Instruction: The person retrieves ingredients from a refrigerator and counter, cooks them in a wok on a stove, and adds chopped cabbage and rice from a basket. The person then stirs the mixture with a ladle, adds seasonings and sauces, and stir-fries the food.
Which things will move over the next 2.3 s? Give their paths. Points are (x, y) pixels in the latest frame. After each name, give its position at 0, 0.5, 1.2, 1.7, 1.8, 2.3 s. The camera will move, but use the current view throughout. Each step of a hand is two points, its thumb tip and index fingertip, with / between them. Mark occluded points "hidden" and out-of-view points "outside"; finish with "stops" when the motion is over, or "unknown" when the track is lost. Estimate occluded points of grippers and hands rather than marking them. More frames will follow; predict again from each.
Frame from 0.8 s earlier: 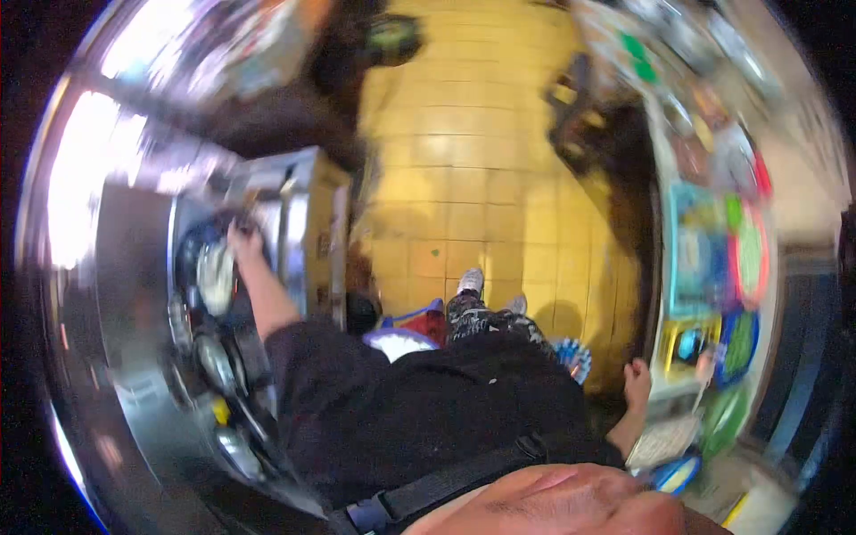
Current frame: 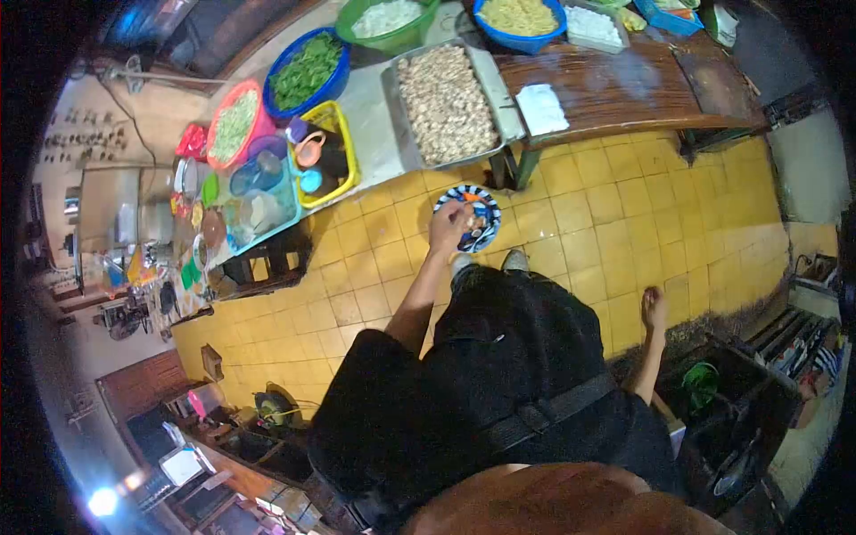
refrigerator door: hidden hidden (792, 108) (797, 116) (795, 118) (793, 145)
left hand: (462, 207)/(462, 205) (460, 100)/(452, 96) (558, 28)/(545, 22) unknown
right hand: (646, 287)/(646, 288) (654, 309)/(650, 309) (756, 165)/(755, 165) (767, 122)/(767, 128) (763, 123)/(766, 128) (791, 167)/(792, 165)

